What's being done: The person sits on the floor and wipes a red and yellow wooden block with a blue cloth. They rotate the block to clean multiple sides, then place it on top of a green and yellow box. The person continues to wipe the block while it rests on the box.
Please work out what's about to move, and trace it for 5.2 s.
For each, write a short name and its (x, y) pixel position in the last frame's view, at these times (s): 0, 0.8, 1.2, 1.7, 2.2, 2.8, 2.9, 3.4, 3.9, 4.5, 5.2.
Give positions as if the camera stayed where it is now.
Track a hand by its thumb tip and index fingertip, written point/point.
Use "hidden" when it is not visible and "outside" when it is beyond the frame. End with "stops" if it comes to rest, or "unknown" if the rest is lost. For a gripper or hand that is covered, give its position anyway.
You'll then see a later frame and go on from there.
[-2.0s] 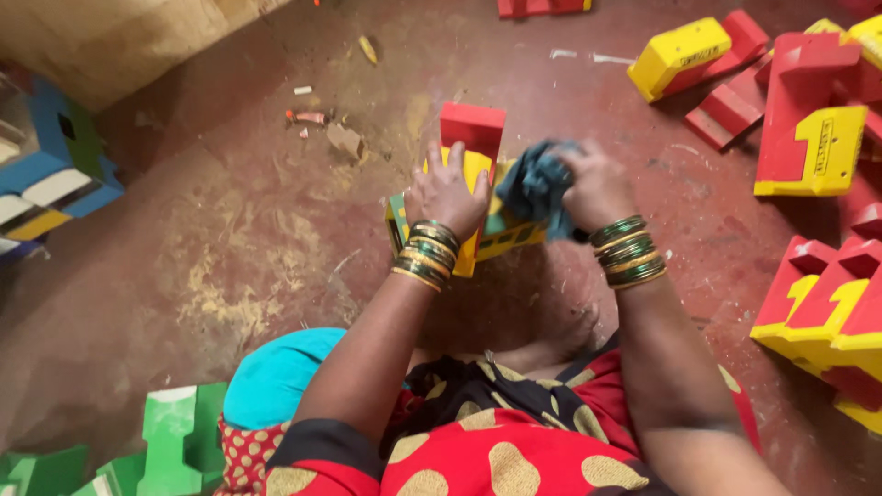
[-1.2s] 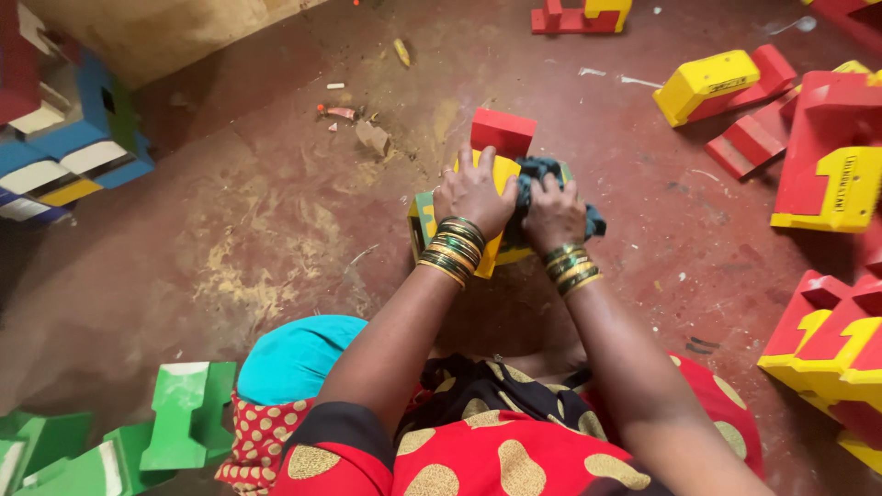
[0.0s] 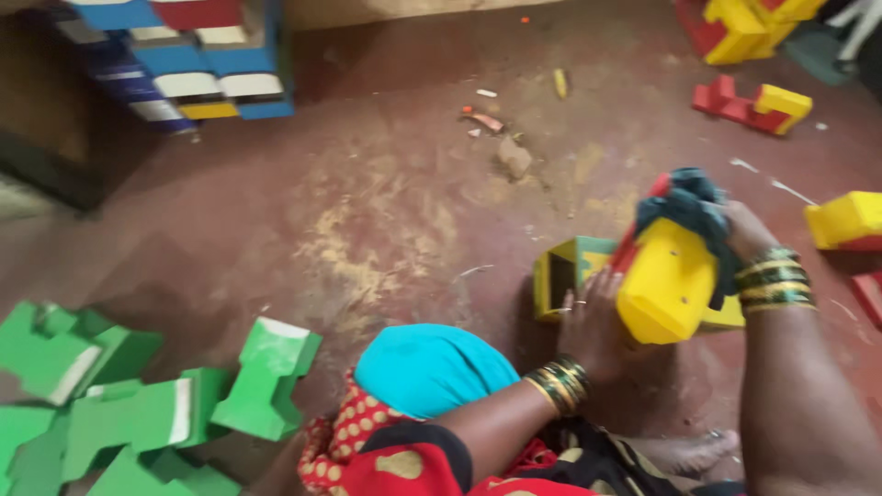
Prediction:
blue cloth: (688, 214) (713, 334) (681, 281) (659, 393) (724, 413) (726, 421) (709, 409) (709, 403) (728, 429) (684, 394) (614, 303)
left hand: (661, 343)/(619, 271) (657, 347)/(611, 275) (572, 263)/(559, 246) (585, 245)/(586, 239) (682, 370)/(678, 351) (715, 457)/(680, 354) (714, 451)/(666, 351) (704, 447)/(668, 359) (712, 419)/(725, 393) (708, 413)/(679, 367) (616, 308)/(602, 268)
right hand: (691, 197)/(676, 196) (730, 328)/(748, 325) (694, 307)/(707, 290) (626, 399)/(621, 375) (745, 415)/(753, 382) (768, 416)/(736, 382) (751, 398)/(727, 372) (717, 413)/(728, 380) (793, 432)/(743, 394) (736, 415)/(733, 370) (720, 334)/(733, 301)

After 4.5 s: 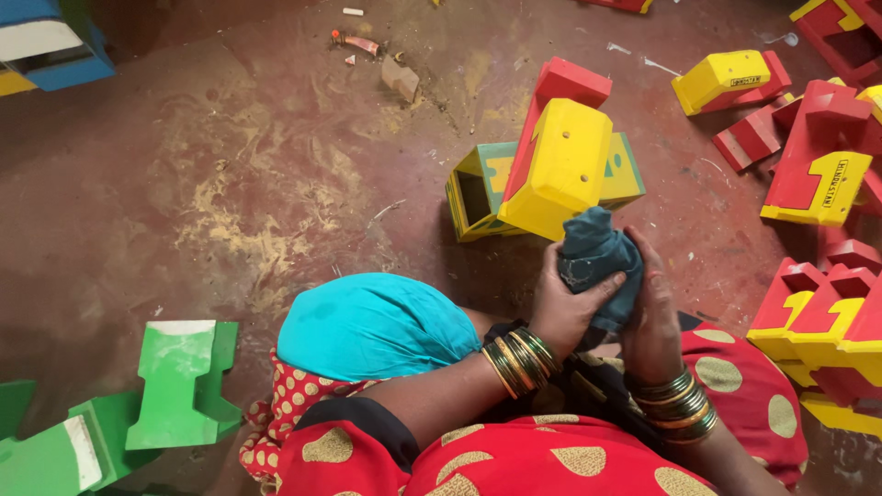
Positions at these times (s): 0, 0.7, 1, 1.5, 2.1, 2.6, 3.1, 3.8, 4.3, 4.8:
blue cloth: (599, 267) (524, 201) (479, 178) (530, 262) (570, 318) (502, 201) (526, 214) (560, 265) (558, 283) (561, 300)
left hand: (621, 277)/(591, 245) (526, 205)/(506, 169) (493, 203)/(470, 161) (533, 286)/(513, 262) (556, 320)/(558, 310) (504, 234)/(487, 199) (539, 250)/(518, 207) (568, 256)/(561, 241) (519, 260)/(533, 258) (550, 281)/(561, 285)
right hand: (643, 271)/(635, 234) (619, 202)/(625, 169) (544, 134)/(565, 93) (539, 140)/(561, 98) (541, 141)/(563, 99) (546, 137)/(566, 97) (560, 253)/(592, 195) (588, 295)/(594, 241) (561, 288)/(579, 254) (566, 310)/(569, 272)

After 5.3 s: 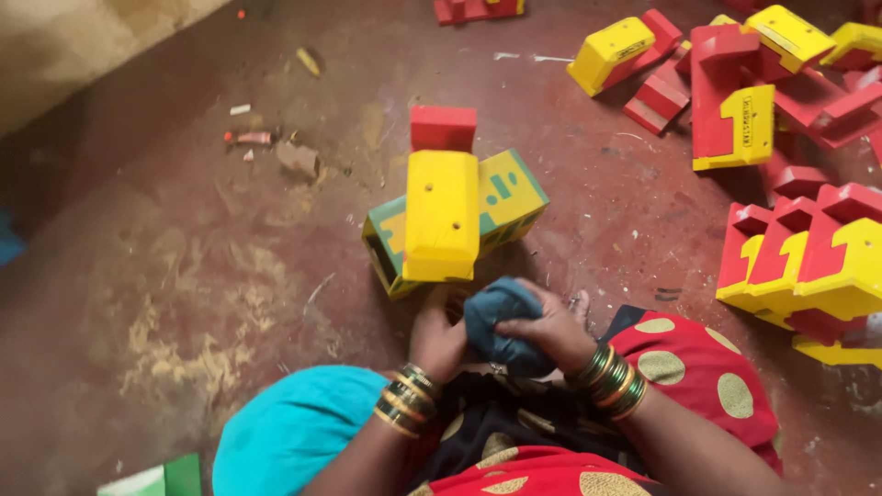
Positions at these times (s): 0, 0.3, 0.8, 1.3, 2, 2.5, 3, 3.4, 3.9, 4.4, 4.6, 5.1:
red and yellow wooden block: (442, 198) (442, 198) (435, 202) (432, 200) (429, 220) (419, 215) stops
blue cloth: (504, 324) (543, 262) (543, 236) (484, 219) (458, 160) (585, 222) (520, 159) (585, 212) (489, 142) (562, 208) (555, 162) (537, 197)
left hand: (471, 308)/(465, 298) (479, 269)/(413, 231) (429, 270)/(343, 194) (430, 251)/(355, 208) (423, 276)/(365, 205) (392, 265)/(342, 199) (383, 267)/(347, 198) (383, 265)/(345, 195) stops
right hand: (499, 322)/(494, 286) (544, 252)/(541, 232) (537, 236)/(547, 212) (490, 229)/(491, 191) (470, 190)/(449, 162) (576, 228)/(584, 199) (511, 168)/(508, 146) (577, 218)/(574, 188) (486, 146)/(486, 119) (561, 205)/(562, 179) (556, 169)/(569, 133) (530, 217)/(527, 184)

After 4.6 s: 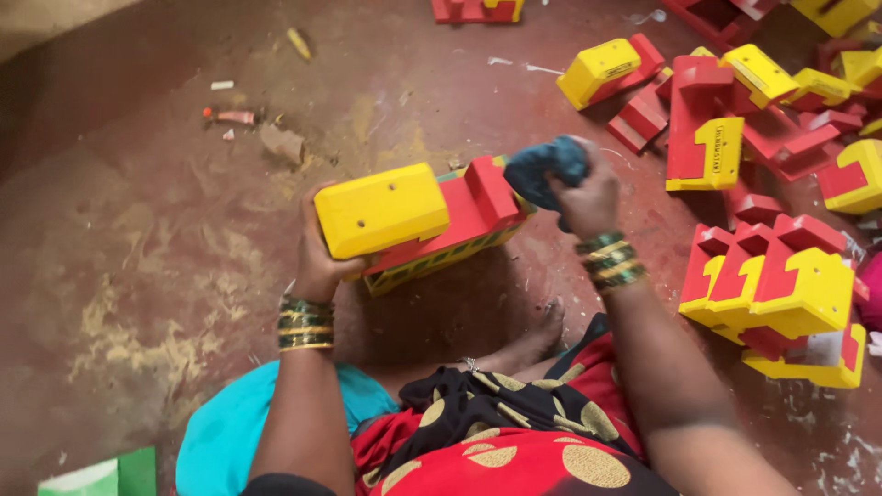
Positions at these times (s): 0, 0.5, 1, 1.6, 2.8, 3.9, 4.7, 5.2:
red and yellow wooden block: (409, 211) (413, 210) (411, 210) (412, 211) (406, 214) (420, 234) (421, 242) (425, 251)
blue cloth: (547, 171) (527, 204) (477, 198) (457, 183) (504, 225) (496, 221) (423, 171) (393, 196)
left hand: (370, 258)/(337, 186) (375, 255)/(340, 185) (380, 254)/(342, 183) (383, 256)/(344, 183) (348, 220)/(326, 188) (386, 268)/(324, 163) (398, 290)/(346, 162) (399, 285)/(341, 160)
right hand: (547, 178)/(563, 144) (518, 223)/(518, 190) (478, 215)/(480, 180) (455, 231)/(437, 183) (515, 258)/(511, 215) (483, 227)/(489, 193) (435, 195)/(432, 152) (406, 220)/(400, 170)

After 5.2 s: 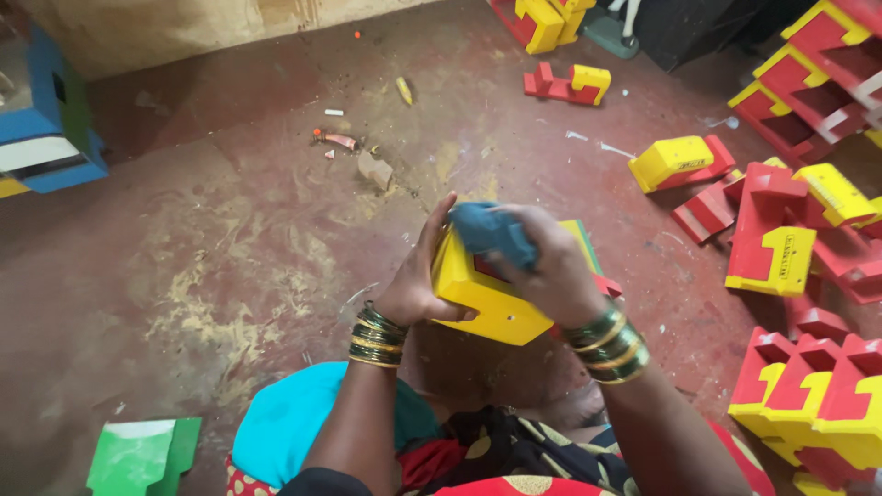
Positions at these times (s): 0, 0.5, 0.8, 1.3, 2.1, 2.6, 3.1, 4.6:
red and yellow wooden block: (503, 289) (510, 277) (502, 293) (513, 281) (492, 274) (497, 283) (488, 254) (482, 245)
blue cloth: (492, 233) (602, 272) (467, 212) (645, 255) (599, 280) (606, 295) (621, 275) (590, 264)
left hand: (472, 315)/(448, 194) (472, 311)/(437, 190) (477, 319)/(440, 193) (473, 314)/(437, 190) (435, 270)/(386, 195) (443, 267)/(392, 203) (430, 255)/(376, 203) (428, 235)/(412, 213)
right hand: (498, 256)/(504, 212) (613, 270)/(592, 244) (485, 232)/(468, 201) (661, 265)/(636, 239) (596, 290)/(600, 257) (601, 304)/(609, 270) (631, 277)/(649, 242) (605, 284)/(602, 249)

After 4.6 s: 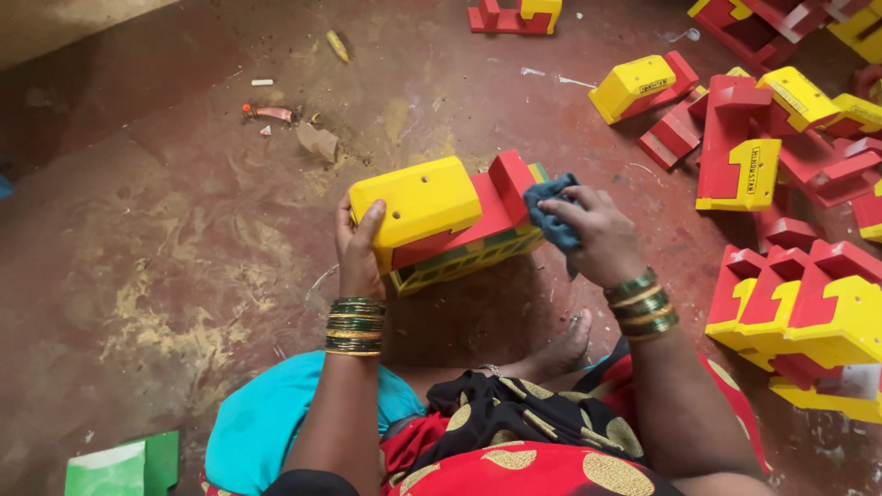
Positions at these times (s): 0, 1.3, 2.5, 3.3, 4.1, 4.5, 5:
red and yellow wooden block: (440, 208) (454, 208) (466, 207) (452, 210) (448, 218) (463, 212) (466, 207)
blue cloth: (554, 211) (491, 274) (441, 322) (420, 192) (552, 285) (520, 236) (499, 260)
left hand: (380, 207)/(360, 185) (399, 215)/(381, 205) (371, 203)/(381, 192) (381, 208)/(391, 196) (509, 262)/(513, 234) (355, 209)/(356, 197) (366, 202)/(393, 197)
right hand: (573, 229)/(565, 193) (516, 267)/(502, 231) (456, 310)/(438, 283) (438, 223)/(410, 183) (548, 284)/(545, 254) (517, 234)/(529, 204) (498, 266)/(496, 235)

